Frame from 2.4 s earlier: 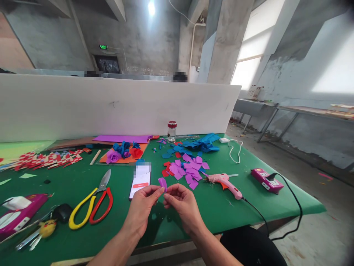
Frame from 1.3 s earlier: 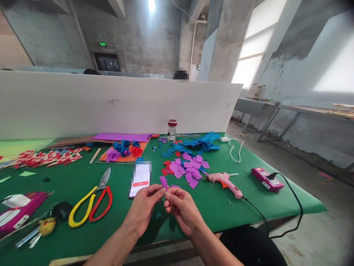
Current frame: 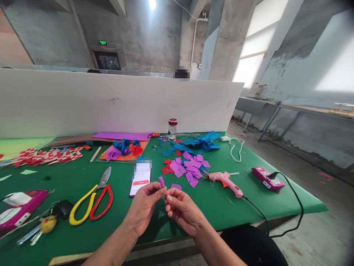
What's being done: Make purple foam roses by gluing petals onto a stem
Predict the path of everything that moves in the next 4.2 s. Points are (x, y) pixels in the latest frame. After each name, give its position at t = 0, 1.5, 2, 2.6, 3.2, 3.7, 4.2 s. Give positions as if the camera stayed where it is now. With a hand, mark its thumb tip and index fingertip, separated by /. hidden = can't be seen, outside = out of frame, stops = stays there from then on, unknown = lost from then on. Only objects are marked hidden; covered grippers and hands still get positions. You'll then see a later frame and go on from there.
left hand: (168, 189)/(165, 192) (164, 184)/(164, 190) (167, 188)/(164, 190) (167, 188)/(165, 194) (169, 188)/(169, 192) (171, 193)/(168, 199) (170, 191)/(164, 195)
right hand: (168, 197)/(167, 195) (169, 197)/(166, 202) (169, 198)/(166, 204) (170, 197)/(166, 204) (170, 199)/(166, 206) (169, 201)/(164, 212) (167, 204)/(162, 209)

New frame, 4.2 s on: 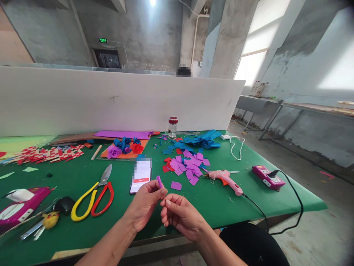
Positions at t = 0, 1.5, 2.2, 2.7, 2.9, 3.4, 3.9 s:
thin stem with purple foam bud: (161, 185) (161, 187) (162, 186) (172, 174) (174, 170) (172, 173) (183, 167)
left hand: (169, 189)/(164, 192) (167, 193)/(164, 198) (167, 192)/(167, 193) (174, 191)/(177, 192) (174, 192)/(177, 194) (172, 195)/(173, 196) (178, 201)/(178, 196)
right hand: (166, 201)/(162, 206) (166, 199)/(164, 207) (166, 199)/(165, 203) (172, 181)/(170, 182) (173, 179)/(169, 174) (172, 176)/(170, 175) (183, 170)/(180, 172)

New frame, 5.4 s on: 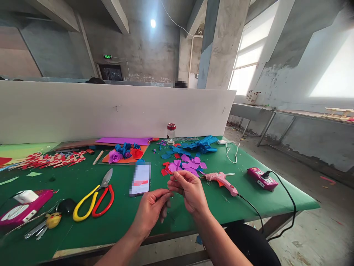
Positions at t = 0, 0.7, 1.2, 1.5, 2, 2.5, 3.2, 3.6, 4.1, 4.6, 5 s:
thin stem with purple foam bud: (176, 171) (181, 168) (174, 175) (169, 182) (171, 188) (172, 189) (171, 186) (172, 187) (172, 186) (174, 188) (157, 174)
left hand: (173, 192)/(174, 203) (176, 199)/(178, 201) (168, 190)/(169, 188) (167, 192)/(170, 193) (171, 194)/(170, 201) (169, 193)/(170, 200) (170, 192)/(170, 200) (171, 193)/(171, 204) (173, 197)/(173, 199) (175, 199)/(175, 201) (158, 184)/(159, 185)
right hand: (175, 173)/(175, 175) (180, 170)/(179, 172) (172, 178)/(170, 179) (166, 189)/(163, 188) (167, 194)/(165, 183) (170, 192)/(169, 185) (168, 195)/(169, 182) (171, 190)/(171, 188) (176, 194)/(171, 180) (176, 182)/(172, 180) (182, 181)/(181, 185)

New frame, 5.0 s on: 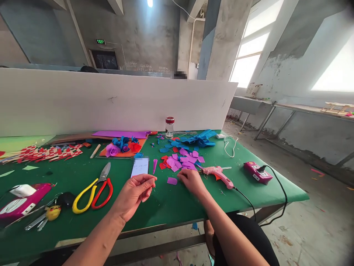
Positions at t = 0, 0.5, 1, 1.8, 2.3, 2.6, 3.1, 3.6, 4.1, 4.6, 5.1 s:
thin stem with purple foam bud: (154, 169) (159, 174) (163, 164) (155, 168) (157, 168) (158, 169) (158, 169) (158, 169) (149, 164) (154, 167) (163, 174)
purple foam petal: (172, 181) (171, 182) (173, 184) (171, 185) (171, 185) (171, 185) (171, 185) (171, 185) (173, 186) (174, 187) (180, 180)
purple foam petal: hidden hidden hidden hidden hidden hidden hidden hidden (165, 176) (162, 187) (162, 195)
left hand: (155, 179)/(156, 180) (158, 184)/(158, 186) (163, 172)/(164, 175) (155, 175)/(156, 178) (157, 177)/(158, 179) (158, 178)/(159, 181) (158, 179)/(159, 182) (158, 178)/(158, 183) (161, 181)/(157, 176) (160, 185)/(158, 186) (159, 190)/(158, 194)
right hand: (179, 175)/(178, 178) (176, 182)/(173, 180) (177, 180)/(174, 177) (173, 159)/(172, 160) (176, 161)/(175, 163) (176, 168)/(173, 166) (177, 165)/(175, 167) (178, 164)/(174, 162) (170, 178)/(174, 177) (170, 189)/(167, 188) (186, 181)/(182, 180)

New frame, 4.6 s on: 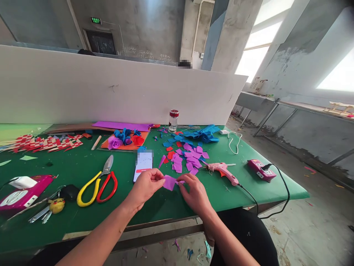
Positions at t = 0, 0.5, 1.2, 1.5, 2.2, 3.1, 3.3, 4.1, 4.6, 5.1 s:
thin stem with purple foam bud: (161, 163) (169, 169) (171, 173) stops
purple foam petal: (181, 183) (187, 176) stops
purple foam petal: (169, 183) (168, 190) (169, 192) stops
pink hot glue gun: (222, 169) (222, 169) (222, 169) (223, 164) (198, 183) (188, 184) stops
left hand: (168, 180)/(165, 182) (165, 185)/(164, 188) (168, 187)/(166, 190) stops
right hand: (177, 184)/(174, 184) (194, 178)/(190, 176) (229, 174)/(231, 176) (231, 171)/(230, 171) (202, 193)/(199, 187) (196, 192)/(191, 186) (196, 192)/(192, 187) (194, 193)/(193, 189) (195, 191)/(189, 182) (196, 190)/(191, 183)

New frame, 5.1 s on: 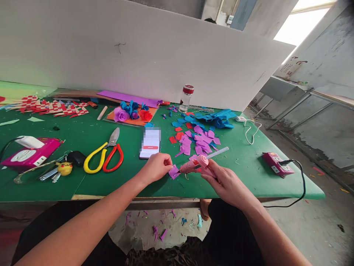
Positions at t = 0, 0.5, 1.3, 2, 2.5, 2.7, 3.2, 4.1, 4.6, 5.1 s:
thin stem with purple foam bud: (179, 154) (179, 153) (179, 154) (176, 149) (175, 146) (176, 146) (174, 142) (181, 140) (181, 141) (183, 142)
purple foam petal: (174, 172) (174, 171) (175, 172) (175, 171) (178, 169) (179, 170) (175, 168) (190, 137) (189, 139) (189, 140)
pink hot glue gun: (199, 165) (200, 164) (200, 164) (204, 161) (222, 154) (224, 156) (226, 158) stops
left hand: (172, 167)/(171, 170) (172, 167)/(171, 170) (173, 167)/(171, 170) (176, 166)/(172, 167) (180, 164)/(174, 164) (180, 165)/(175, 164) (178, 161)/(173, 163) (182, 150)/(179, 154) (183, 153)/(182, 153) (186, 156)/(185, 155)
right hand: (205, 174)/(200, 165) (206, 173)/(201, 163) (205, 174)/(201, 164) (207, 167)/(206, 173) (226, 157)/(224, 163) (229, 158)/(226, 161) (181, 164)/(178, 168) (195, 138)/(187, 146) (193, 141)/(188, 153) (194, 142)/(188, 154)

